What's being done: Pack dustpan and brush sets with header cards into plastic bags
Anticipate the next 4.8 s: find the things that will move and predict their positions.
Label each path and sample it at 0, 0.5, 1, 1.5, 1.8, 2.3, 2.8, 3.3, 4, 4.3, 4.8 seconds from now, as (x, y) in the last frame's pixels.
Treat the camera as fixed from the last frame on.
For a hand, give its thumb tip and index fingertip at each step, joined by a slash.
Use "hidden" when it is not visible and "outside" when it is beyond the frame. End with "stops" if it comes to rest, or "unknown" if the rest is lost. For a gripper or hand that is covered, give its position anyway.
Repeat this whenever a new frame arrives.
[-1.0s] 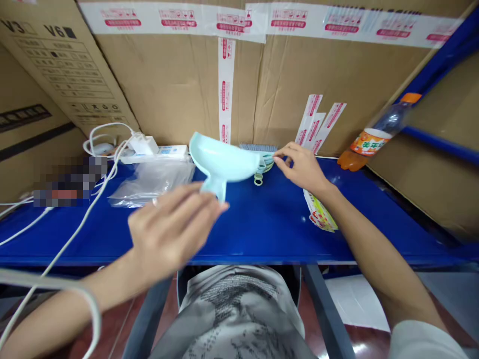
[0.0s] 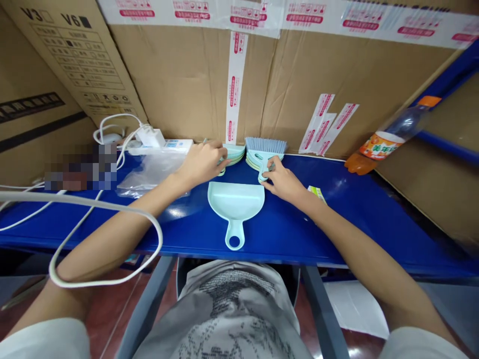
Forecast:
light blue dustpan: (237, 202) (240, 204) (229, 204) (233, 202) (233, 202) (233, 202) (233, 202) (233, 202) (229, 203) (224, 205) (210, 209)
light blue dustpan: (231, 151) (231, 151) (231, 151) (231, 151) (231, 151) (231, 151) (224, 152) (227, 146) (302, 151) (296, 190) (277, 206)
light blue hand brush: (264, 154) (265, 154) (265, 154) (271, 151) (280, 148) (280, 156) (265, 154) (266, 157) (266, 157) (266, 157) (266, 165)
left hand: (227, 161)/(223, 162) (238, 213)/(249, 199) (230, 200)/(232, 203) (262, 163)/(258, 171) (264, 157)/(263, 154) (254, 156)/(258, 154) (223, 161)/(220, 161) (220, 146)/(214, 149) (262, 217)/(272, 184) (248, 215)/(248, 196) (259, 219)/(262, 218)
right hand: (262, 181)/(264, 182) (268, 182)/(270, 185) (269, 179)/(273, 181) (272, 169)/(276, 176) (269, 173)/(268, 179) (267, 180)/(266, 185) (265, 176)/(262, 181) (266, 171)/(267, 162) (308, 157)/(314, 131) (304, 179)/(299, 174) (288, 177)/(281, 162)

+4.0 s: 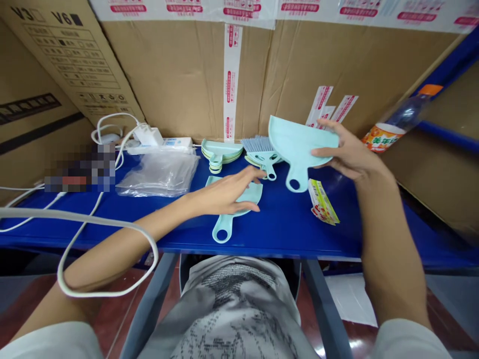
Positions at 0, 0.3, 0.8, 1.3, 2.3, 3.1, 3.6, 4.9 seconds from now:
light blue dustpan: (229, 199) (224, 202) (210, 206) (212, 204) (217, 203) stops
light blue dustpan: (301, 146) (294, 184) (276, 201) (281, 215) (275, 200) stops
light blue hand brush: (263, 153) (263, 153) (265, 161) (269, 159) (295, 131) (250, 165) (254, 163) (260, 131)
left hand: (261, 212)/(270, 179) (247, 211)/(248, 193) (259, 215)/(262, 214) (258, 226)/(263, 224) (240, 206)/(244, 184) (240, 158)/(240, 148) (234, 156)/(230, 156) (219, 122)/(222, 135)
right hand: (307, 152)/(312, 126) (303, 173)/(298, 169) (287, 173)/(280, 158) (279, 154)/(287, 140) (297, 146)/(311, 131) (264, 173)/(266, 152) (266, 164)/(277, 145) (277, 152)/(277, 161)

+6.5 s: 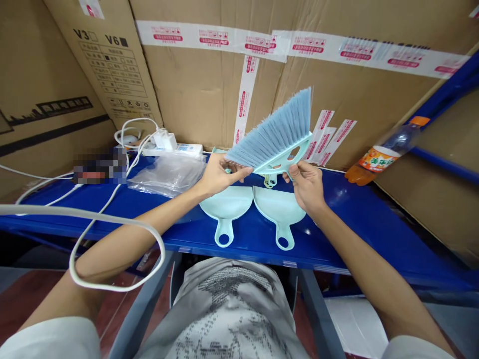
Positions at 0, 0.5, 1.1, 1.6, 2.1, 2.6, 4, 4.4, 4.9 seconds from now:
light blue dustpan: (226, 204) (226, 204) (226, 204) (226, 204) (226, 204) (226, 204) (249, 149) (250, 176) (254, 176)
light blue hand brush: (278, 142) (265, 146) (266, 146) (265, 136) (224, 198) (222, 200) hidden (253, 156) (262, 149)
left hand: (260, 175)/(245, 175) (259, 173)/(247, 172) (257, 174)/(249, 172) (220, 126)/(215, 134) (225, 131)/(221, 137) (232, 141)/(229, 144) (244, 161)/(237, 149) (245, 174)/(252, 168) (247, 171)/(255, 163)
right hand: (289, 163)/(287, 174) (281, 164)/(283, 177) (283, 163)/(282, 175) (279, 171)/(278, 166) (227, 217)/(220, 217) (215, 243)/(216, 226) (301, 157)/(289, 157) (288, 160)/(284, 158) (293, 158)/(289, 154)

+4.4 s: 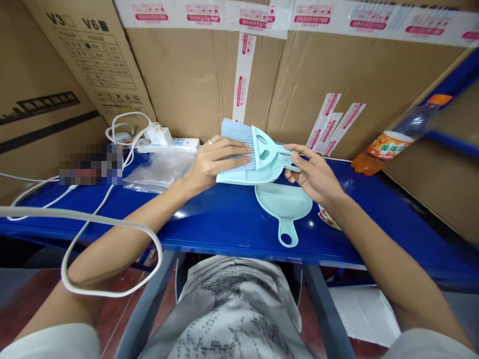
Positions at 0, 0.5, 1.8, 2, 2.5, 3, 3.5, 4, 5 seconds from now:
light blue dustpan: (251, 170) (255, 170) (250, 149) (255, 151) (253, 151) (251, 158) (255, 154) (256, 153) (240, 158)
light blue hand brush: (253, 148) (263, 140) (250, 151) (254, 152) (253, 153) (249, 159) (253, 155) (254, 154) (240, 159)
left hand: (245, 168)/(253, 162) (247, 165)/(255, 156) (247, 148)/(240, 138) (247, 149)/(242, 140) (246, 149)/(242, 141) (241, 143)/(237, 143) (237, 138)/(228, 142) (231, 139)/(226, 138) (229, 147)/(230, 137)
right hand: (292, 150)/(287, 149) (297, 149)/(293, 144) (284, 159)/(282, 155) (284, 158)/(284, 157) (281, 161)/(287, 160) (278, 164)/(283, 162) (286, 161)/(287, 159) (287, 159)/(288, 158) (292, 157)/(272, 167)

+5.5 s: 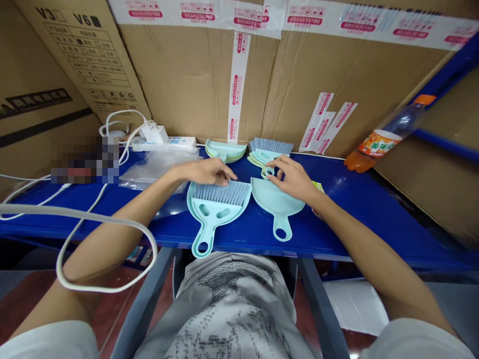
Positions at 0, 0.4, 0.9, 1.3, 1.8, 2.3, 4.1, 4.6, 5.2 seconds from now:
light blue dustpan: (278, 197) (278, 197) (278, 197) (278, 197) (278, 197) (278, 197) (248, 145) stops
light blue hand brush: (269, 152) (269, 152) (271, 155) (270, 153) (264, 155) (271, 197) (241, 163) (242, 166) (242, 168)
left hand: (228, 187)/(239, 183) (231, 202)/(246, 188) (237, 174)/(238, 171) (233, 209)/(249, 182) (247, 201)/(259, 186) (248, 195)/(258, 177) (225, 121)/(233, 141) (244, 152)/(238, 138) (247, 154)/(240, 141)
right hand: (269, 175)/(266, 168) (273, 178)/(263, 175) (273, 168)/(264, 168) (272, 170)/(264, 171) (291, 162)/(280, 163) (283, 235)/(283, 245) (280, 170)/(278, 163) (279, 163)/(279, 152) (272, 168)/(276, 162)

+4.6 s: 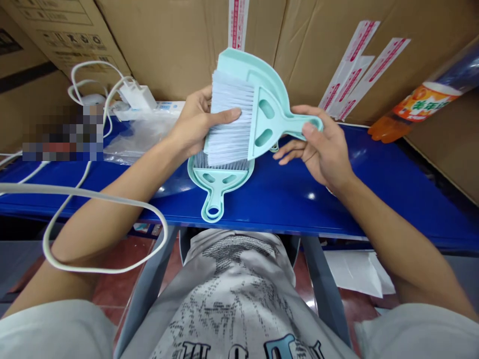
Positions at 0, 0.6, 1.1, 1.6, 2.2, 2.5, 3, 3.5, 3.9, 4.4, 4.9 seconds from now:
light blue dustpan: (254, 98) (255, 103) (256, 106) (260, 115) (254, 121) (256, 122) (257, 139) (290, 166) (294, 177) (291, 168) (290, 179)
light blue hand brush: (247, 122) (250, 127) (250, 125) (258, 119) (255, 117) (257, 118) (257, 138) (290, 163) (294, 173) (290, 166) (290, 176)
left hand: (249, 112)/(242, 95) (253, 115)/(244, 98) (251, 110)/(241, 101) (251, 113)/(249, 104) (253, 126)/(246, 105) (255, 127)/(248, 107) (253, 136)/(256, 121) (252, 138)/(256, 131) (257, 163)/(265, 158) (258, 172)/(263, 168) (250, 167)/(255, 154)
right hand: (297, 125)/(296, 112) (287, 133)/(291, 127) (279, 148)/(292, 118) (286, 133)/(301, 118) (287, 137)/(284, 130) (287, 138)/(288, 132) (296, 127)/(285, 126) (315, 157)/(300, 124) (310, 162)/(308, 156) (298, 147)/(295, 143) (288, 162)/(292, 150)

